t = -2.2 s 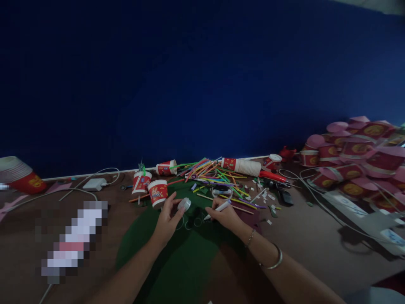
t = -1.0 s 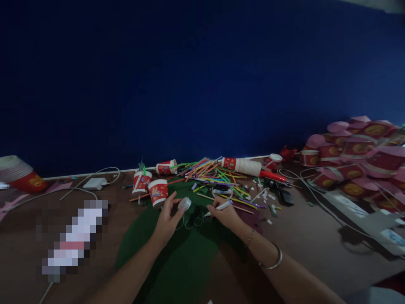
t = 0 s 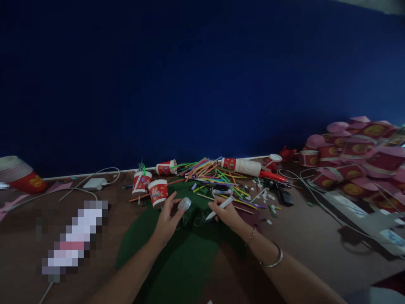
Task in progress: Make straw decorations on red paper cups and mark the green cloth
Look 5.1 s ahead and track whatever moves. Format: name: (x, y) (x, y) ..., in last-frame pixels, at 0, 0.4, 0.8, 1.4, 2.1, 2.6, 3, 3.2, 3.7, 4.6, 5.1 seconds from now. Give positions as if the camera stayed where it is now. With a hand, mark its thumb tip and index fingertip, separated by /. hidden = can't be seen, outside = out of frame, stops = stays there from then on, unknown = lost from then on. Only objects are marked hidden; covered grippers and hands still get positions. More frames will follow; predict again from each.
white marker pen: (220, 209) (216, 210) (215, 213) stops
right hand: (208, 205)/(216, 210) (205, 208)/(211, 211) (205, 212)/(208, 213) (204, 213)/(207, 213) (204, 214)/(208, 215) stops

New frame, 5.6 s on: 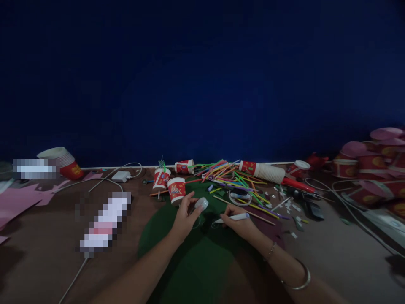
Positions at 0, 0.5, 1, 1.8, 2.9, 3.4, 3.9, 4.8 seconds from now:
right hand: (221, 215)/(226, 219) (221, 217)/(226, 221) (221, 216)/(226, 220) (220, 216)/(225, 220) (220, 215)/(226, 219) (228, 207)/(234, 214) (223, 213)/(229, 218) (220, 214)/(227, 219)

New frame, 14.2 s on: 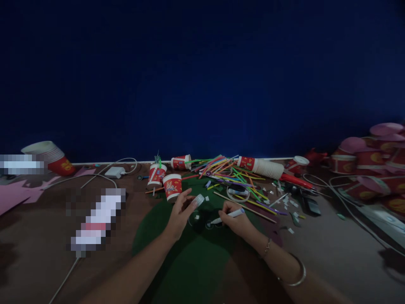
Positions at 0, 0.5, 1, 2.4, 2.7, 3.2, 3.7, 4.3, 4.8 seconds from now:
white marker pen: (227, 216) (227, 218) (230, 212) hidden (229, 194) (237, 207) (231, 205) (232, 209) (232, 210)

